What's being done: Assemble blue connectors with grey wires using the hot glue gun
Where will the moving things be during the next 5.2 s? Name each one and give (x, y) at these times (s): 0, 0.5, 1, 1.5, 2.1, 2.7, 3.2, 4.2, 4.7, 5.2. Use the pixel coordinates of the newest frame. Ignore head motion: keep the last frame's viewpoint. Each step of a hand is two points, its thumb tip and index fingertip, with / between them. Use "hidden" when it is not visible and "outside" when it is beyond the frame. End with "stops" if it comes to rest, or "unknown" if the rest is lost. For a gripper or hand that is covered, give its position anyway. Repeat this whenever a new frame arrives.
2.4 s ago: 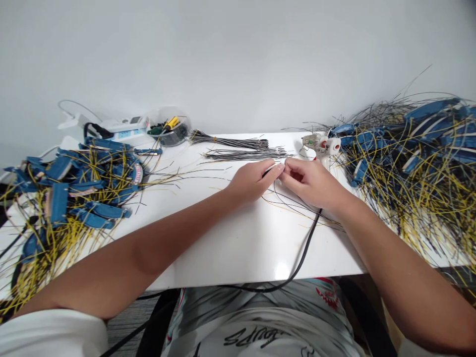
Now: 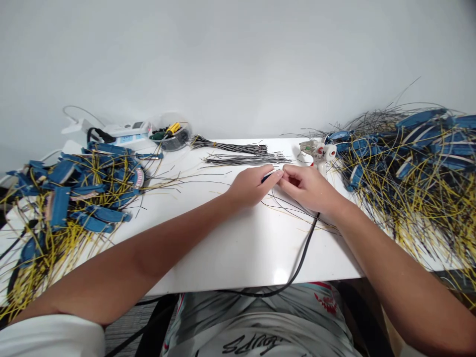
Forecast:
left hand: (281, 173)/(266, 185) (280, 173)/(264, 184) (281, 173)/(265, 184) (281, 173)/(264, 184) (282, 176)/(266, 185) (282, 174)/(266, 184) (283, 176)/(266, 184) (269, 157)/(268, 191) (272, 158)/(275, 176) (262, 160)/(271, 175)
right hand: (279, 182)/(291, 188) (279, 182)/(291, 188) (279, 182)/(290, 187) (279, 182)/(290, 188) (280, 186)/(291, 191) (279, 184)/(292, 189) (280, 182)/(291, 186) (279, 175)/(292, 186) (296, 160)/(300, 173) (332, 164)/(329, 160)

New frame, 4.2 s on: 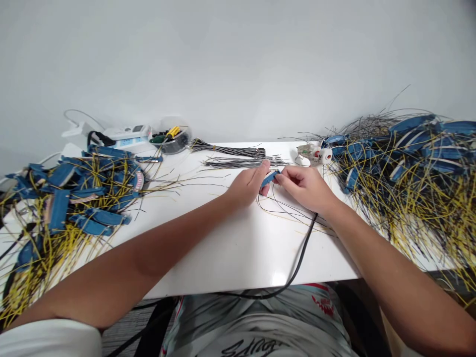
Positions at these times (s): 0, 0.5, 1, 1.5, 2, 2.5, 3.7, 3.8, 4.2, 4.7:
blue connector with attached wires: (270, 178) (267, 173) (263, 171) (255, 160) (247, 153) (251, 154) (257, 156) stops
white hot glue gun: (315, 153) (315, 153) (315, 158) (340, 129) (305, 152) (295, 162) (282, 173) stops
left hand: (268, 161)/(267, 194) (270, 162)/(273, 179) (261, 164)/(270, 178) (252, 151)/(263, 165) (244, 147)/(255, 154) (249, 146)/(252, 163) (253, 148)/(265, 161) stops
right hand: (277, 178)/(291, 188) (294, 164)/(298, 176) (329, 168)/(327, 163) (317, 144)/(315, 148) (286, 163)/(283, 174) (282, 175)/(279, 175) (273, 183)/(266, 175) stops

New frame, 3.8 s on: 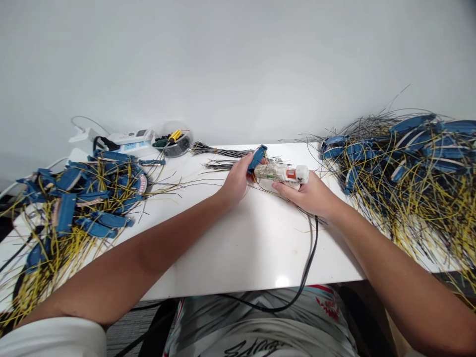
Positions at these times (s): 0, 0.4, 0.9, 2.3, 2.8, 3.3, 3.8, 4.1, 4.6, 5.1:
blue connector with attached wires: (257, 159) (258, 159) (258, 158) (263, 165) (264, 164) (266, 165) (266, 165) (268, 172) (272, 180) (259, 162)
white hot glue gun: (281, 175) (281, 175) (282, 175) (287, 173) (302, 167) (364, 135) (321, 158) stops
left hand: (253, 151)/(265, 163) (254, 151)/(266, 164) (253, 152)/(265, 163) (259, 158)/(263, 170) (260, 158)/(263, 177) (259, 157)/(271, 172) (259, 157)/(270, 173) (260, 164)/(267, 182) (268, 172)/(261, 189) (255, 157)/(260, 169)
right hand: (273, 185)/(266, 177) (274, 186)/(264, 175) (275, 185)/(266, 174) (280, 188)/(286, 196) (297, 175)/(291, 188) (345, 142)/(334, 149) (312, 166)/(331, 147) (284, 179)/(283, 177) (269, 188)/(273, 191) (281, 158)/(278, 168)

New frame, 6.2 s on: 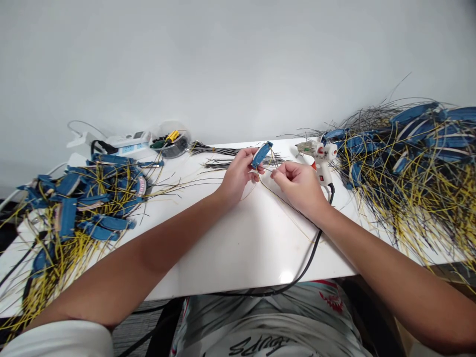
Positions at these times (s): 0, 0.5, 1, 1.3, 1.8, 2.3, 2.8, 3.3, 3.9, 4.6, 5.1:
blue connector with attached wires: (261, 155) (266, 157) (270, 158) (272, 158) (279, 159) (282, 155) (283, 157) stops
left hand: (256, 156)/(261, 154) (260, 158)/(265, 155) (264, 158)/(268, 154) (265, 159)/(266, 158) (268, 168)/(270, 164) (273, 171)/(276, 157) (273, 169)/(278, 159) (272, 168)/(275, 161) (268, 164)/(271, 165) (267, 165)/(271, 165) (274, 170)/(271, 164)
right hand: (275, 177)/(283, 185) (267, 174)/(277, 186) (271, 181)/(283, 187) (270, 174)/(282, 184) (271, 171)/(283, 183) (275, 167)/(273, 177) (275, 168)/(275, 178) (274, 169)/(275, 180) (271, 171)/(280, 184) (273, 174)/(277, 182) (272, 173)/(273, 181)

